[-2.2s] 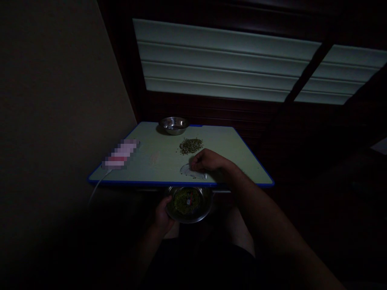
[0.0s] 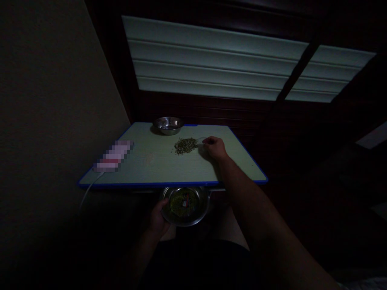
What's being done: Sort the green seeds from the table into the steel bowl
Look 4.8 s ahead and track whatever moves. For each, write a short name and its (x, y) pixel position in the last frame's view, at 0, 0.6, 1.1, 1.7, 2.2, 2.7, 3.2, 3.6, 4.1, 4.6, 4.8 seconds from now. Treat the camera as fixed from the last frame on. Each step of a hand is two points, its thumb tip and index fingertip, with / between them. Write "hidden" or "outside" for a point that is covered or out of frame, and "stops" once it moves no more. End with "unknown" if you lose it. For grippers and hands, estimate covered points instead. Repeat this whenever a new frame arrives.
clear plastic scraper: (201, 143) (202, 144) (199, 149) stops
right hand: (205, 146)/(202, 143) (206, 147)/(203, 144) (202, 150)/(200, 149) (207, 149)/(207, 149) (208, 150)/(207, 150) (207, 150)/(206, 152) (204, 151)/(204, 152) (204, 151)/(204, 152) (203, 155)/(202, 154) (204, 150)/(204, 152) (205, 150)/(205, 152)

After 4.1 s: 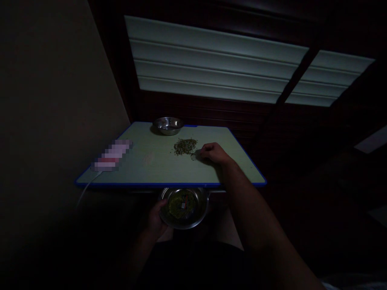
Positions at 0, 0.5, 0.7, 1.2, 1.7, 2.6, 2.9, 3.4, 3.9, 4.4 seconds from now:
clear plastic scraper: (199, 154) (199, 152) (200, 152) (200, 152) (199, 153) (194, 157) (189, 163) (183, 173) (181, 178) (193, 157)
right hand: (202, 156)/(201, 155) (203, 151)/(203, 153) (204, 151)/(204, 153) (203, 151)/(203, 153) (202, 152)/(203, 154) (193, 158)/(197, 158) (190, 165)/(192, 165) (186, 176)/(186, 176) (186, 180)/(186, 179) (191, 157)/(195, 156)

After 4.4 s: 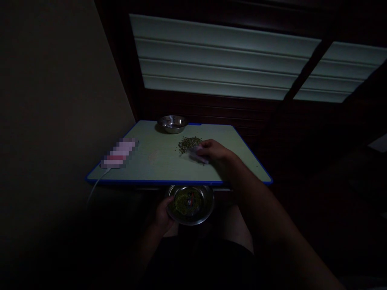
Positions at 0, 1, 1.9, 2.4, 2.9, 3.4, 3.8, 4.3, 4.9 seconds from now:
clear plastic scraper: (198, 155) (204, 149) (204, 149) (203, 151) stops
right hand: (196, 155)/(200, 154) (206, 148)/(207, 148) (207, 149)/(207, 150) (206, 151)/(207, 152) (204, 153)/(205, 152) stops

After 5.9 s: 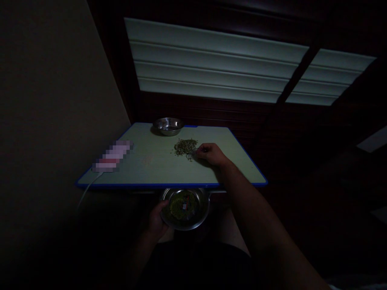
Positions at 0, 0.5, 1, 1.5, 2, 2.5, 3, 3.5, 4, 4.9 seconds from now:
clear plastic scraper: (195, 153) (195, 153) (191, 155) (188, 161) (193, 160) (187, 170) (179, 179) (195, 147) (200, 149) (196, 153)
right hand: (196, 155)/(198, 154) (195, 154)/(197, 154) (193, 156)/(194, 156) (191, 159)/(190, 157) (195, 159)/(199, 158) (187, 170)/(192, 170) (182, 181)/(188, 180) (195, 148)/(199, 145) (201, 148)/(202, 148) (196, 154)/(198, 153)

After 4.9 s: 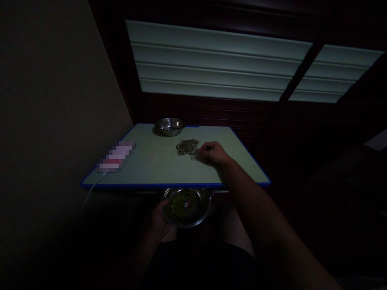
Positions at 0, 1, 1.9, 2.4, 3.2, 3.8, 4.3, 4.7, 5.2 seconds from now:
clear plastic scraper: (198, 153) (199, 150) (199, 152) (197, 153) (198, 153) (196, 151) (188, 161) (185, 174) (182, 179)
right hand: (198, 154)/(200, 152) (201, 149)/(202, 150) (199, 153)/(202, 152) (198, 154)/(198, 152) (198, 153)/(201, 152) (196, 155)/(196, 152) (189, 162)/(192, 162) (186, 176)/(189, 174) (184, 181)/(187, 179)

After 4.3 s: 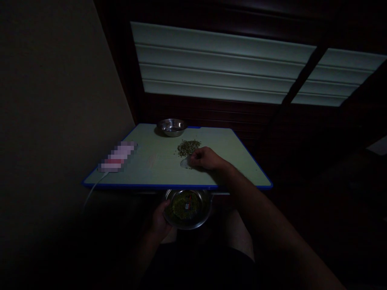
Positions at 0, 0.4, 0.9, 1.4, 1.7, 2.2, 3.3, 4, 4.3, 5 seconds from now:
clear plastic scraper: (189, 163) (186, 175) (183, 180) (199, 148) (202, 148) (198, 150) (199, 155) stops
right hand: (190, 164)/(193, 163) (187, 177)/(190, 175) (185, 183)/(188, 180) (198, 150)/(203, 148) (203, 150)/(205, 147) (200, 151)/(202, 151) (202, 159)/(203, 156) stops

